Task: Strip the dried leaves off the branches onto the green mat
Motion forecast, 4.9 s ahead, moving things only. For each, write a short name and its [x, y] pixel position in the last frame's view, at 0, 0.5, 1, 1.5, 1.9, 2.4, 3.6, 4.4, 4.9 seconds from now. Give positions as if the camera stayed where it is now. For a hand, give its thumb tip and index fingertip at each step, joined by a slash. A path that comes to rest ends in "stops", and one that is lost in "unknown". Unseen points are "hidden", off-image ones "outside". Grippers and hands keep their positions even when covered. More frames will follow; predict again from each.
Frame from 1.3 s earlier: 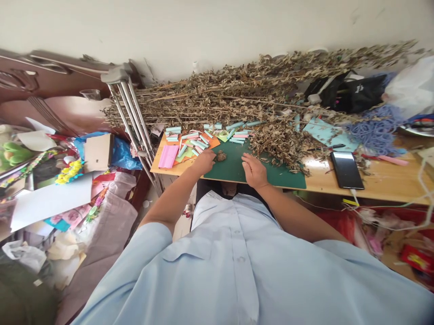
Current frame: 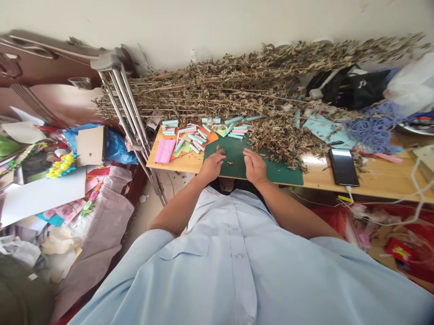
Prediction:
left hand: [221, 162]/[226, 159] [212, 161]/[216, 159] [215, 163]/[218, 162] [225, 171]/[226, 164] [234, 182]/[238, 173] [229, 184]/[230, 170] [224, 182]/[231, 179] [235, 161]/[237, 157] [234, 161]/[236, 157]
right hand: [247, 158]/[242, 153] [226, 178]/[223, 166] [246, 168]/[244, 159] [251, 165]/[248, 157] [252, 169]/[247, 161] [238, 184]/[239, 169] [242, 187]/[235, 184] [247, 157]/[241, 149] [249, 154]/[244, 143]

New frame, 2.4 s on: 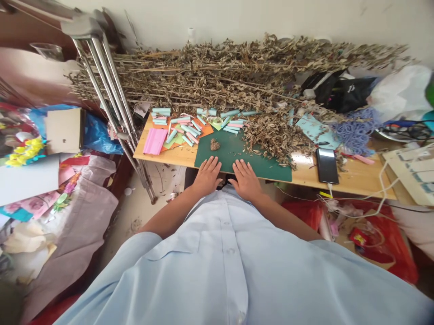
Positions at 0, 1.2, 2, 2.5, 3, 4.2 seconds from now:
left hand: [221, 179]/[223, 165] [217, 177]/[224, 174] [228, 156]/[231, 152] [228, 156]/[230, 152] unknown
right hand: [231, 180]/[232, 164] [235, 182]/[228, 179] [241, 152]/[236, 144] [243, 149]/[238, 138] [239, 174]/[232, 172] [246, 155]/[248, 147]

